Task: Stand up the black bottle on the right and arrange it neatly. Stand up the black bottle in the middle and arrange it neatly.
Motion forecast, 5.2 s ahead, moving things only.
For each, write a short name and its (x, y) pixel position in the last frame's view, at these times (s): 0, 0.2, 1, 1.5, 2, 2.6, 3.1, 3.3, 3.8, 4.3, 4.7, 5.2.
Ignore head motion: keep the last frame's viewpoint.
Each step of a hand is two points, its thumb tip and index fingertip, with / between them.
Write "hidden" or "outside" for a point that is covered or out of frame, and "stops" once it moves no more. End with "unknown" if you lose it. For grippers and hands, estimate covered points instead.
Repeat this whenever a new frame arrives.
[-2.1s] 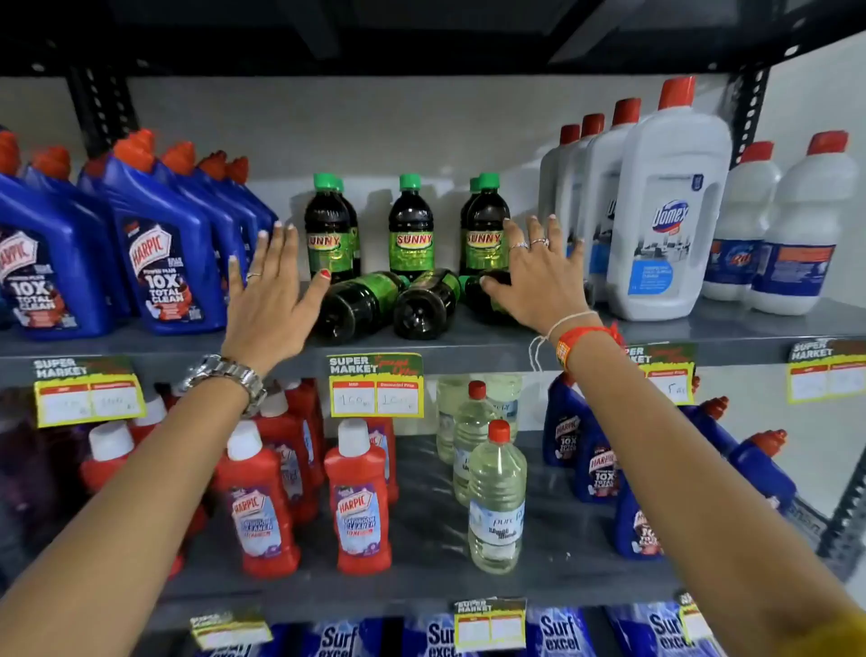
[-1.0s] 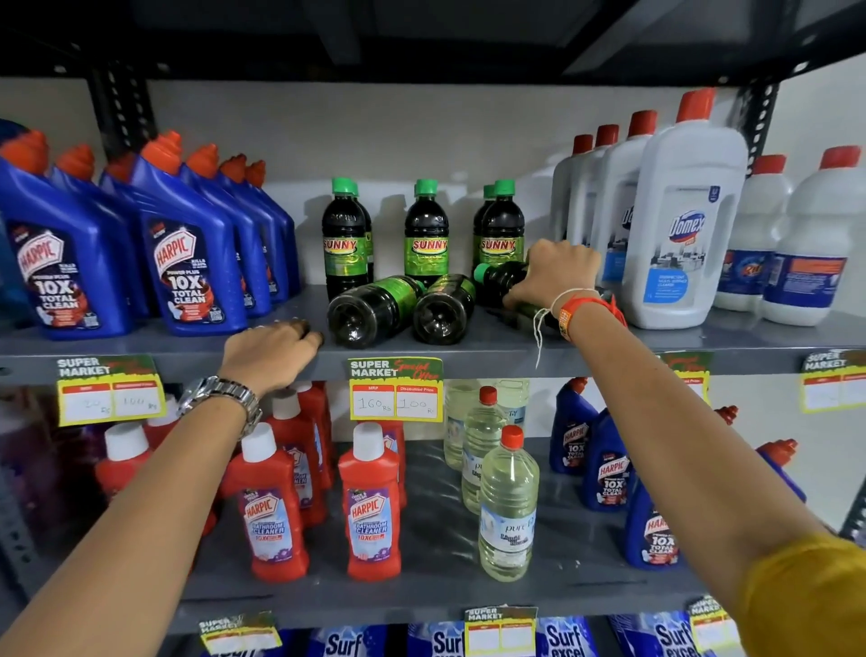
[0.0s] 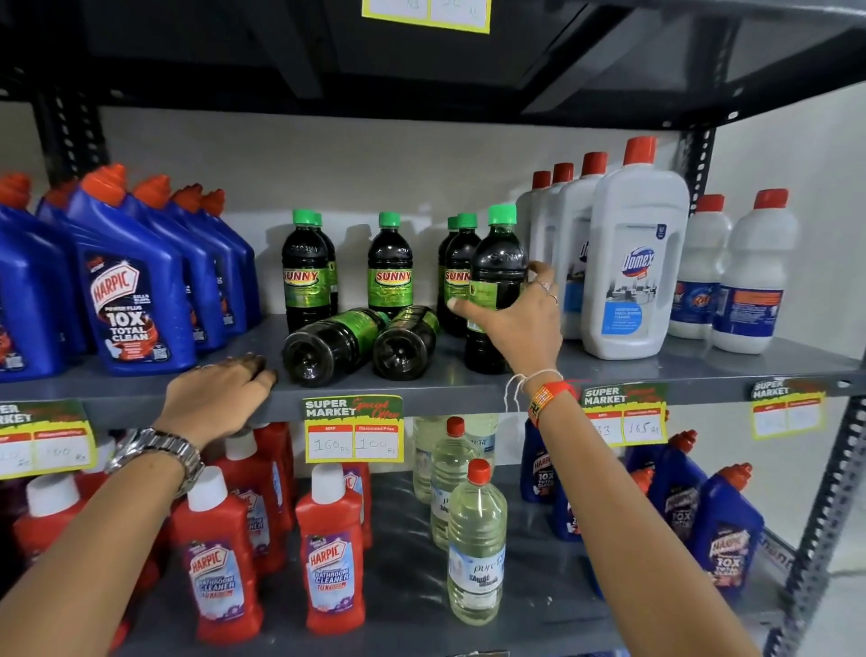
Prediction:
black Sunny bottle with green cap: (407, 341) (407, 341) (407, 341) (407, 341) (407, 341) (401, 341) (402, 303) (401, 242) (395, 294) stops
left hand: (250, 394)/(273, 360) (248, 397)/(273, 361) (257, 382)/(267, 367) (265, 393)/(265, 371) (263, 375)/(265, 368) (272, 368)/(261, 372) (272, 366)/(253, 384) stops
right hand: (454, 298)/(527, 268) (458, 325)/(533, 282) (462, 321)/(507, 304) (456, 333)/(502, 308) (439, 278)/(491, 242) (375, 321)/(393, 334) (375, 275)/(423, 259) (372, 254)/(442, 199) (368, 319)/(431, 254) (369, 321)/(431, 288) (365, 316)/(437, 283) (375, 312)/(426, 288)

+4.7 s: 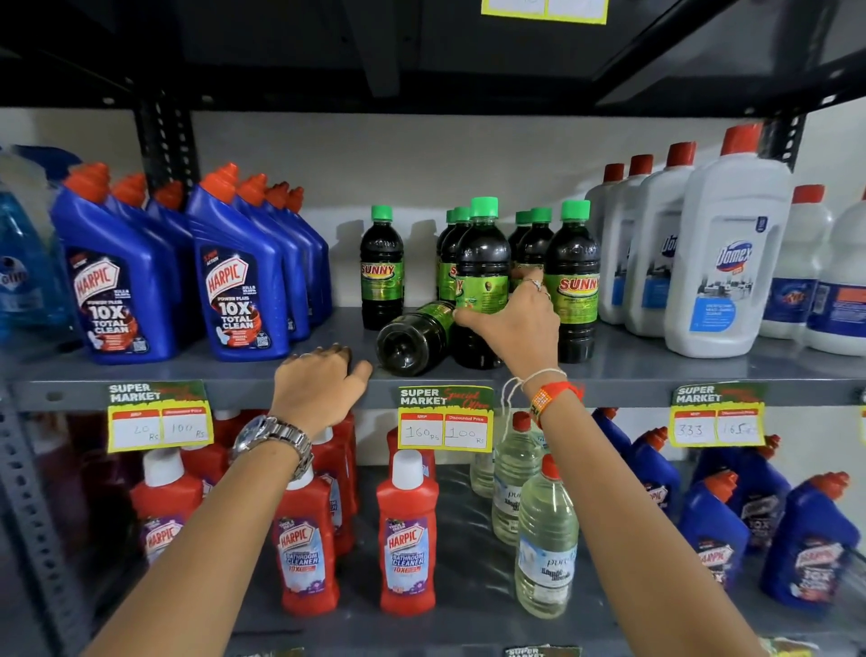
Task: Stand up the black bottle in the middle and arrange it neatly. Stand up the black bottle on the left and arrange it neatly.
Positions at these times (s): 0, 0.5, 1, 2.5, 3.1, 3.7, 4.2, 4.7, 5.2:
black Sunny bottle with green cap: (417, 337) (417, 337) (417, 337) (418, 331) (399, 245) (378, 283) stops
right hand: (453, 308)/(522, 276) (462, 304)/(509, 281) (464, 304)/(506, 293) (389, 312)/(416, 298) (378, 268)/(431, 236) (348, 312)/(388, 290) (364, 311)/(403, 290) (352, 319)/(395, 291) (352, 320)/(395, 295)

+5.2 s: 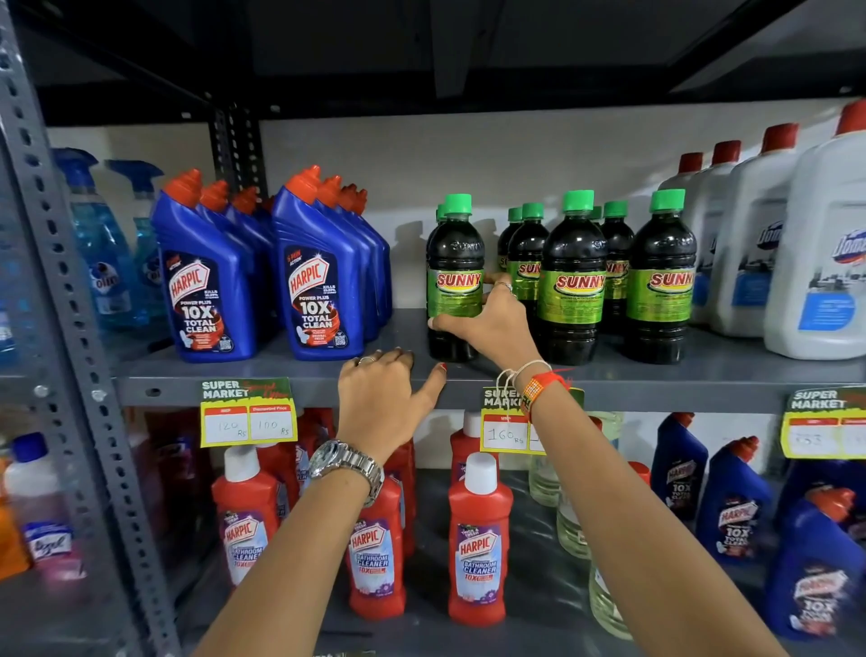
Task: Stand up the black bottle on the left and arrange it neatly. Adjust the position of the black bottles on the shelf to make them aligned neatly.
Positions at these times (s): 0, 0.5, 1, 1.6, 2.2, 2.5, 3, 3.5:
black Sunny bottle with green cap: (572, 278) (572, 278) (572, 280) (548, 279) stops
left hand: (441, 367)/(412, 362) (441, 365)/(409, 363) (469, 350)/(447, 315) (468, 346)/(441, 314) (476, 352)/(443, 341) (482, 363)/(419, 368) (478, 369)/(420, 376) (472, 367)/(420, 374)
right hand: (429, 319)/(474, 293) (435, 324)/(477, 291) (546, 347)/(607, 289) (529, 343)/(575, 304) (558, 331)/(585, 294) (647, 314)/(700, 280) (623, 340)/(672, 307) (621, 336)/(679, 301)

